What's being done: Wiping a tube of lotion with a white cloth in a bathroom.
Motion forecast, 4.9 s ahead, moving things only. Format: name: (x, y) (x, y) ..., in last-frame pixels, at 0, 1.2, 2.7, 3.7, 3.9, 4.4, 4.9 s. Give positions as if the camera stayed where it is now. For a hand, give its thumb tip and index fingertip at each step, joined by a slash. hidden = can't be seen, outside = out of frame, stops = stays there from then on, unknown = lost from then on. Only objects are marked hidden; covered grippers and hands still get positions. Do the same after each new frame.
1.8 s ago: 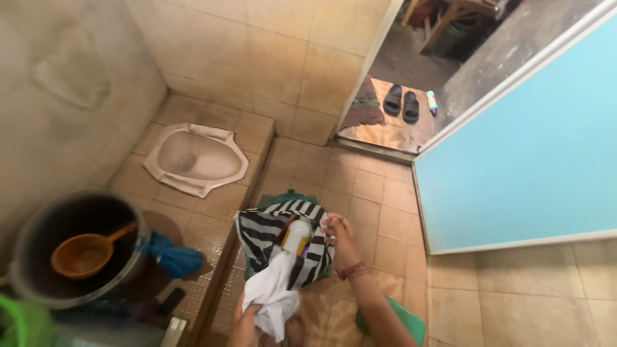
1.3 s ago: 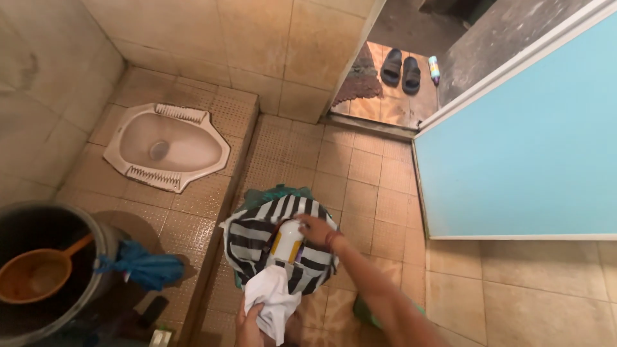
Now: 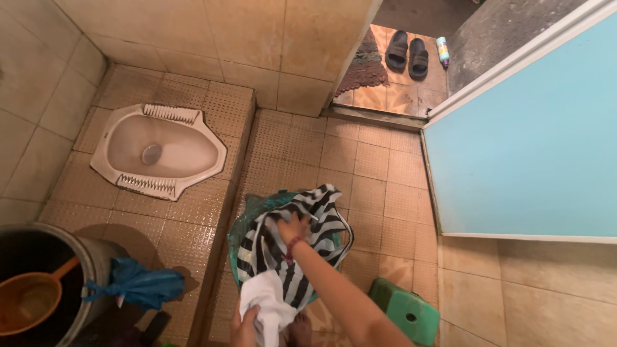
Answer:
white cloth: (266, 303) (262, 313) outside outside outside (282, 338) (252, 345)
orange Nivea lotion tube: hidden (288, 229) outside outside outside outside outside
black and white striped cloth: (293, 243) (299, 302) stops
left hand: (258, 341)/(251, 321) (255, 314)/(241, 283) outside outside/(211, 341) outside outside/(203, 345) outside
right hand: (279, 218)/(290, 211) (302, 228)/(291, 230) outside/(221, 345) outside outside (326, 304)/(302, 285) (288, 324)/(249, 300)

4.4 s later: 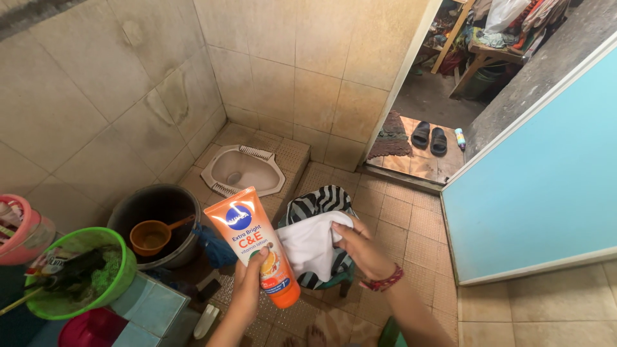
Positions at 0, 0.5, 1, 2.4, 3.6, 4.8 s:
white cloth: (311, 243) (292, 258) (313, 247) (300, 248) (309, 258) (296, 230)
orange Nivea lotion tube: (255, 247) (261, 251) (255, 245) (289, 252) (289, 259) (287, 247)
left hand: (262, 250)/(269, 245) (266, 253)/(274, 245) (262, 248)/(271, 243) (284, 248)/(285, 228) (294, 252)/(300, 245) (287, 267)/(287, 238)
right hand: (338, 226)/(327, 219) (316, 238)/(293, 242) (330, 229)/(318, 221) (303, 237)/(307, 228) (324, 244)/(301, 241) (300, 247)/(287, 232)

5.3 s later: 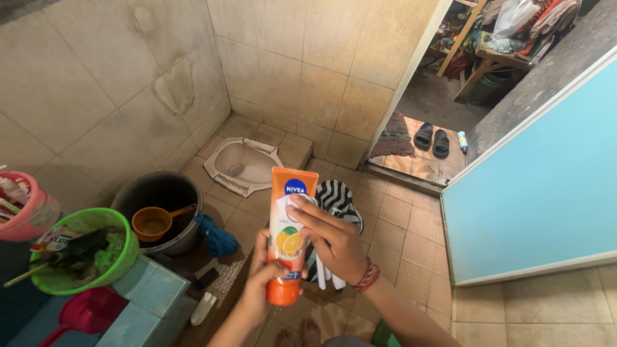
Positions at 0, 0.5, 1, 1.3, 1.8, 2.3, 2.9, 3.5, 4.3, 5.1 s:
white cloth: (299, 216) (298, 206) (304, 214) (321, 216) (323, 219) (324, 219) (312, 215) (277, 215) (280, 186) (281, 217)
orange Nivea lotion tube: (289, 235) (289, 221) (293, 222) (292, 224) (293, 227) (293, 227) (289, 229) (280, 230) (291, 237) (292, 234)
left hand: (285, 269)/(284, 238) (273, 242)/(288, 232) (273, 239)/(291, 237) (271, 241)/(298, 244) (271, 244)/(296, 245) (272, 245)/(296, 247) (268, 248)/(293, 249) (258, 249)/(281, 247) (275, 252)/(288, 237) (276, 253)/(288, 237)
right hand: (308, 228)/(291, 210) (298, 220)/(291, 198) (301, 226)/(295, 205) (315, 197)/(308, 180) (319, 195)/(309, 179) (318, 197)/(307, 182) (315, 207)/(297, 192) (299, 220)/(276, 212) (306, 196)/(277, 186) (298, 235)/(287, 233)

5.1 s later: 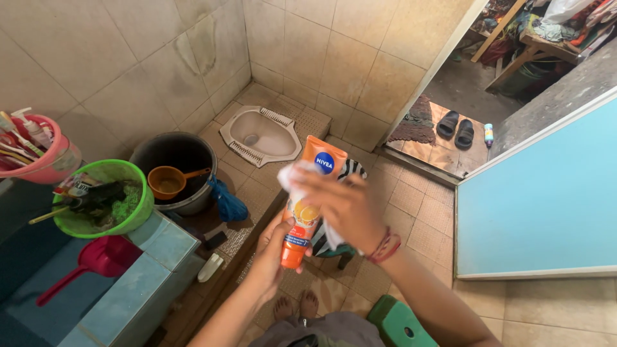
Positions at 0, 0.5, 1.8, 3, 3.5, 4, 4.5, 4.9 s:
white cloth: (301, 183) (303, 169) (314, 179) (292, 170) (304, 153) (313, 147) (313, 151) (278, 199)
left hand: (291, 220)/(303, 206) (290, 220)/(302, 205) (272, 212)/(302, 221) (279, 216)/(300, 209) (281, 218)/(297, 203) (284, 218)/(299, 206) (289, 218)/(298, 203) (275, 218)/(292, 217)
right hand: (316, 204)/(306, 201) (320, 194)/(311, 195) (330, 210)/(304, 181) (319, 201)/(291, 179) (323, 186)/(297, 165) (327, 176)/(305, 155) (330, 179)/(306, 155) (302, 220)/(274, 206)

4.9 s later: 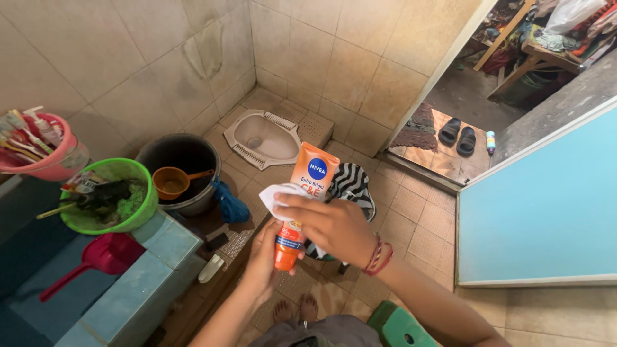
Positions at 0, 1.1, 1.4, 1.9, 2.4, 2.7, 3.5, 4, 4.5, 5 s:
white cloth: (281, 200) (283, 197) (316, 148) (323, 149) (312, 162) (307, 173) (301, 183) (291, 183) (308, 174) (320, 155)
orange Nivea lotion tube: (303, 202) (301, 205) (307, 206) (306, 202) (306, 200) (298, 203) (300, 202) (304, 205) (314, 211) (311, 210)
left hand: (278, 219)/(295, 218) (276, 220)/(295, 220) (284, 217)/(302, 212) (282, 212)/(304, 221) (292, 218)/(302, 214) (283, 216)/(295, 215) (285, 218)/(298, 217) (289, 223)/(299, 217) (304, 229)/(305, 208) (294, 228)/(305, 216)
right hand: (305, 221)/(278, 206) (308, 224)/(278, 205) (331, 179)/(307, 153) (333, 178)/(314, 151) (326, 190)/(303, 168) (322, 199)/(298, 176) (323, 204)/(295, 193) (314, 208)/(289, 184) (320, 198)/(306, 191) (334, 187)/(311, 166)

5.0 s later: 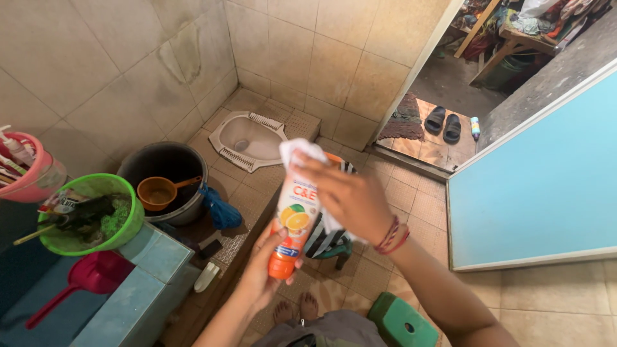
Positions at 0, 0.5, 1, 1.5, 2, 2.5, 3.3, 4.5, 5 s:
white cloth: (303, 156) (299, 152) (299, 148) (285, 154) (292, 155) (290, 155) (278, 151) (276, 183) (297, 156)
orange Nivea lotion tube: (299, 212) (295, 210) (289, 207) (286, 207) (287, 209) (287, 208) (279, 207) stops
left hand: (282, 232)/(294, 218) (279, 229)/(292, 222) (276, 227)/(290, 221) (273, 226)/(284, 219) (274, 228)/(286, 222) (275, 227)/(286, 222) (267, 227)/(278, 221) stops
right hand: (319, 188)/(294, 168) (300, 181)/(287, 157) (308, 175)/(289, 152) (298, 188)/(278, 158) (309, 184)/(284, 160) (308, 179)/(283, 158) (293, 171)/(267, 153) (310, 197)/(272, 190) (320, 179)/(289, 161)

